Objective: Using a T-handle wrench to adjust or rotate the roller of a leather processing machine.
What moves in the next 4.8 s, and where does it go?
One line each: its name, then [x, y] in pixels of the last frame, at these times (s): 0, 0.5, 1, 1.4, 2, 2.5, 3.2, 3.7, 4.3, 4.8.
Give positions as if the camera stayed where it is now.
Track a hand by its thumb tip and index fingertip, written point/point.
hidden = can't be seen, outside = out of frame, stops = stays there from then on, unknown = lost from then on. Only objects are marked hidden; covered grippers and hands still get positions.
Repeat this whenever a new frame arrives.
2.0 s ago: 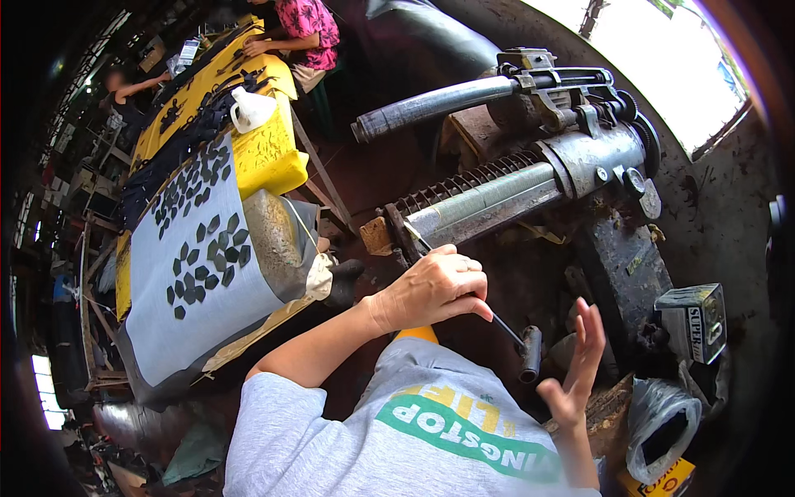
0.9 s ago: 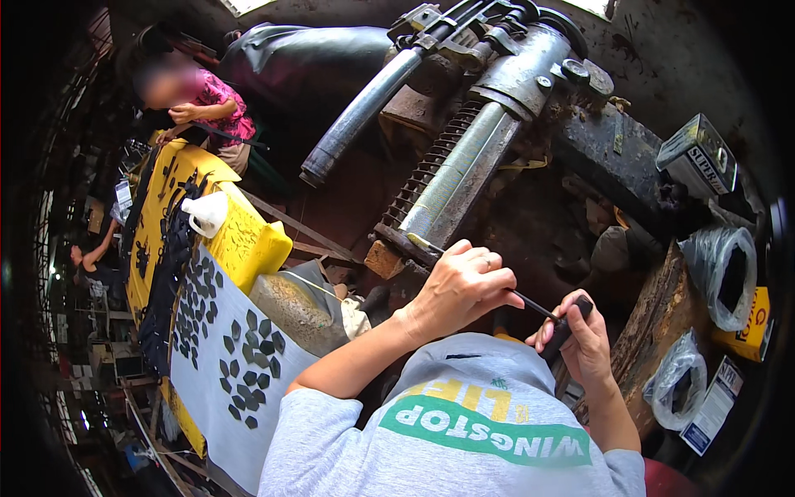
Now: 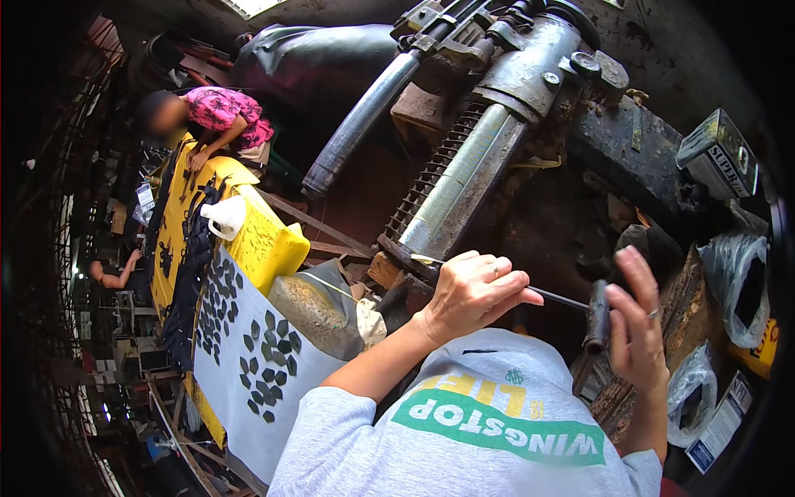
rusty T-handle wrench: [562, 299] [560, 297] [572, 291] [563, 289] [575, 295] [580, 266] [574, 261] [587, 269] [575, 292] [570, 300]
left hand: [534, 302]/[524, 284] [536, 305]/[516, 289] [541, 286]/[516, 282] [539, 285]/[512, 275] [552, 300]/[533, 283] [549, 267]/[522, 270] [561, 272]/[532, 263] [569, 281]/[546, 261] [551, 298]/[528, 277] [552, 303]/[526, 284]
right hand: [610, 317]/[612, 283] [604, 288]/[586, 285] [618, 291]/[618, 274] [569, 315]/[575, 297] [596, 314]/[603, 310] [647, 279]/[658, 228] [611, 256]/[606, 235] [661, 251]/[618, 253] [595, 321]/[604, 290] [593, 329]/[603, 300]

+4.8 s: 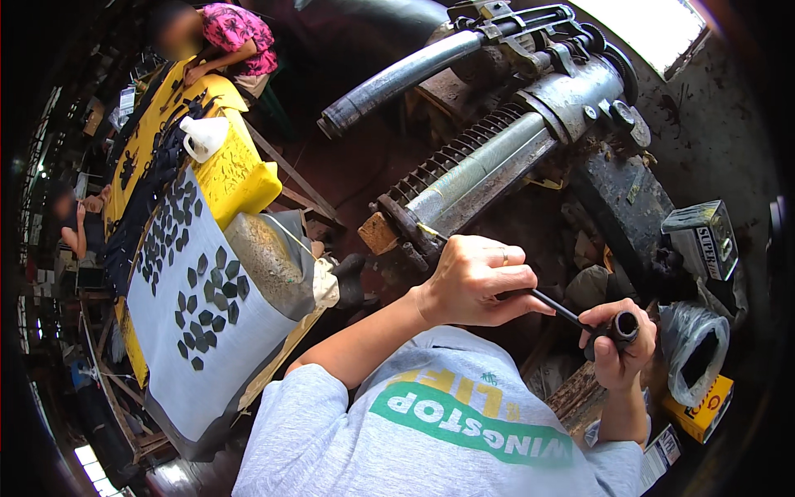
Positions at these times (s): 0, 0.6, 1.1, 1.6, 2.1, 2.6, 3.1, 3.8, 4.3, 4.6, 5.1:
rusty T-handle wrench: [563, 312] [581, 309] [575, 293] [564, 259] [566, 274] [558, 272] [565, 280] [561, 280] stops
left hand: [543, 311]/[525, 286] [562, 311]/[542, 289] [551, 297]/[534, 278] [544, 268]/[523, 253] [546, 282]/[534, 260] [537, 279]/[527, 255] [544, 286]/[538, 261] [536, 287]/[536, 259] [539, 285]/[542, 255] [537, 295]/[540, 265] [537, 291]/[542, 261]
right hand: [582, 342]/[591, 319] [625, 335]/[608, 314] [614, 302]/[596, 296] [610, 245]/[585, 254] [612, 282]/[587, 275] [600, 281]/[579, 276] [610, 289]/[588, 282] [594, 295]/[583, 281] [595, 308]/[588, 286] [588, 313]/[586, 289] [590, 314]/[588, 291]

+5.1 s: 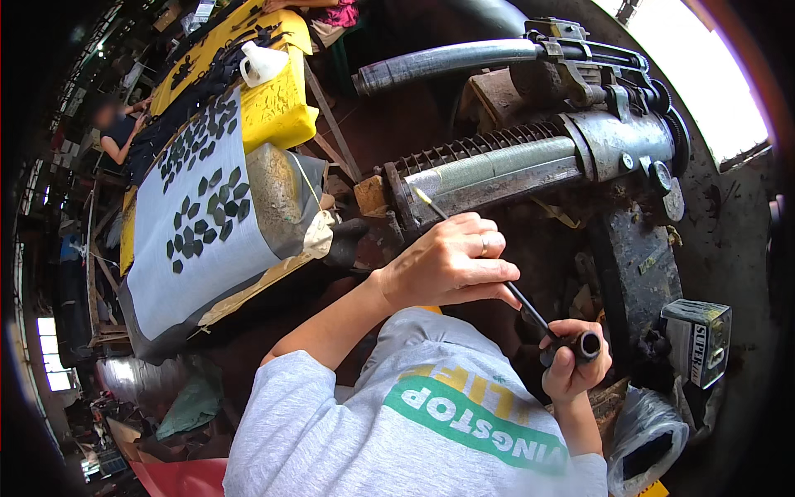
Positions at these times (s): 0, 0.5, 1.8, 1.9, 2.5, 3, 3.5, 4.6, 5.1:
rusty T-handle wrench: [530, 309] [529, 293] [563, 111] [546, 99] [456, 67] [368, 50] [381, 30] [409, 103] [441, 69]
left hand: [504, 308]/[519, 279] [503, 287]/[516, 256] [513, 128]/[540, 161] [493, 113]/[536, 126] [411, 101]/[457, 86] unknown
right hand: [549, 353]/[558, 332] [544, 328]/[554, 313] [561, 151]/[571, 82] [545, 104]/[534, 59] [438, 70]/[427, 52] [385, 85]/[387, 60] [397, 77]/[403, 53] [388, 104]/[390, 57] [412, 84]/[408, 84]

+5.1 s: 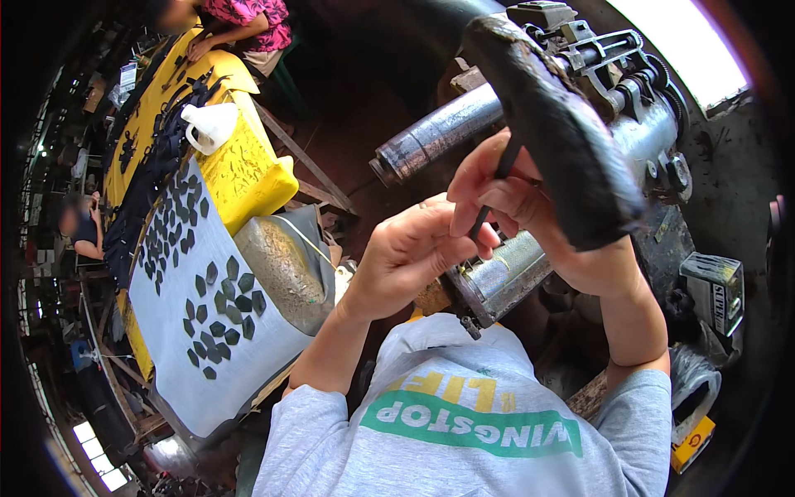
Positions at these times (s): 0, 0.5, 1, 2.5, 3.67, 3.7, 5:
rusty T-handle wrench: [509, 157] [488, 148] [471, 159] [361, 122] [415, 149] [423, 147] [444, 188]
left hand: [476, 251]/[492, 220] [493, 244]/[487, 209] [476, 258]/[483, 221] [440, 247]/[422, 207] [427, 240]/[454, 227] [433, 234]/[460, 225] [470, 240]/[488, 257]
right hand: [488, 197]/[477, 192] [479, 185]/[448, 160] [473, 204]/[467, 195] [455, 218]/[477, 169] [456, 203]/[460, 179] [460, 201]/[467, 176] [643, 409]/[679, 361]

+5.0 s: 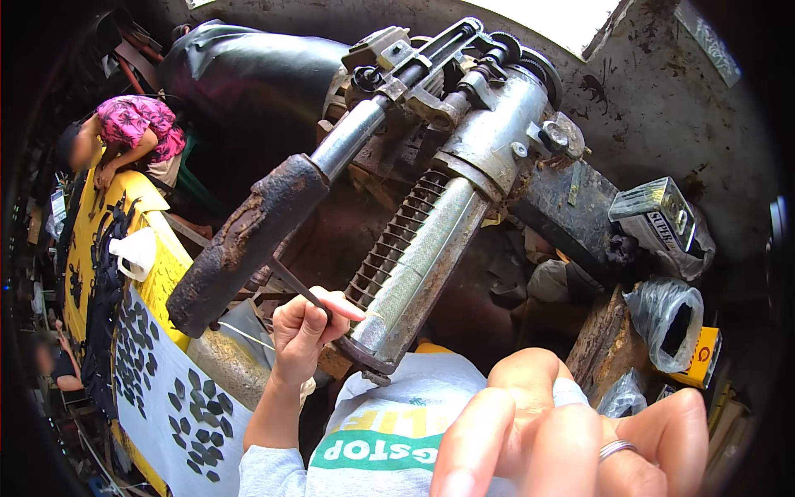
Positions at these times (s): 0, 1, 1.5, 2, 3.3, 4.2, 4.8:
rusty T-handle wrench: [288, 278] [300, 238] [313, 275] [313, 253] [247, 265] [227, 266] [276, 246]
left hand: [318, 314]/[354, 316] [315, 306]/[329, 272] [324, 312]/[332, 253] [314, 302]/[337, 296] [302, 310]/[306, 258] [297, 316]/[301, 272] [298, 300]/[318, 271]
right hand: [381, 457]/[372, 421] [286, 283]/[274, 277] [310, 309]/[293, 293] [300, 299]/[303, 277] [287, 297]/[276, 264] [265, 297]/[266, 271] [288, 288]/[300, 270]

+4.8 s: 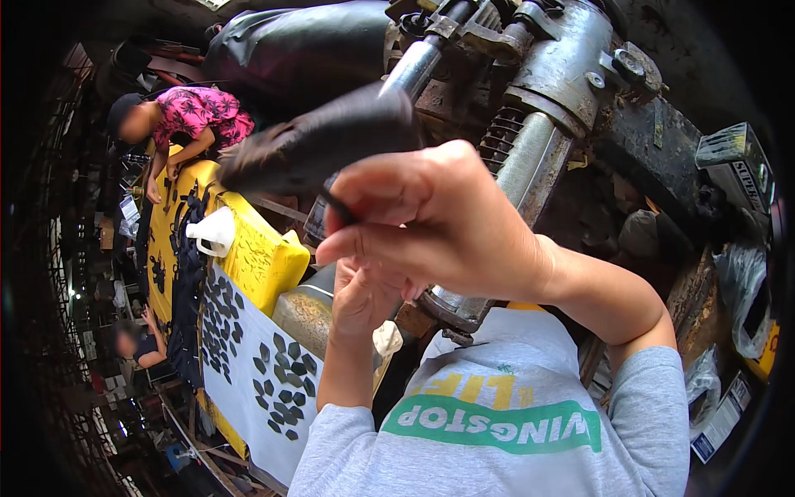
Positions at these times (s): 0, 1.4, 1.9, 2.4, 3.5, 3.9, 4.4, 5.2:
rusty T-handle wrench: [337, 205] [288, 219] [295, 239] [290, 241] [347, 178] [347, 183] [341, 202] [349, 185]
left hand: [369, 259]/[391, 227] [359, 272]/[377, 245] [353, 272]/[382, 260] [352, 273]/[370, 252] [395, 251]/[395, 232] [408, 260]/[394, 226] [401, 267]/[396, 232] [388, 255]/[392, 229]
right hand: [346, 247]/[358, 227] [315, 247]/[321, 227] [320, 261]/[297, 239] [326, 252]/[295, 247] [336, 224]/[318, 197] [344, 216]/[333, 189] [341, 218]/[323, 216] [340, 212]/[348, 185]

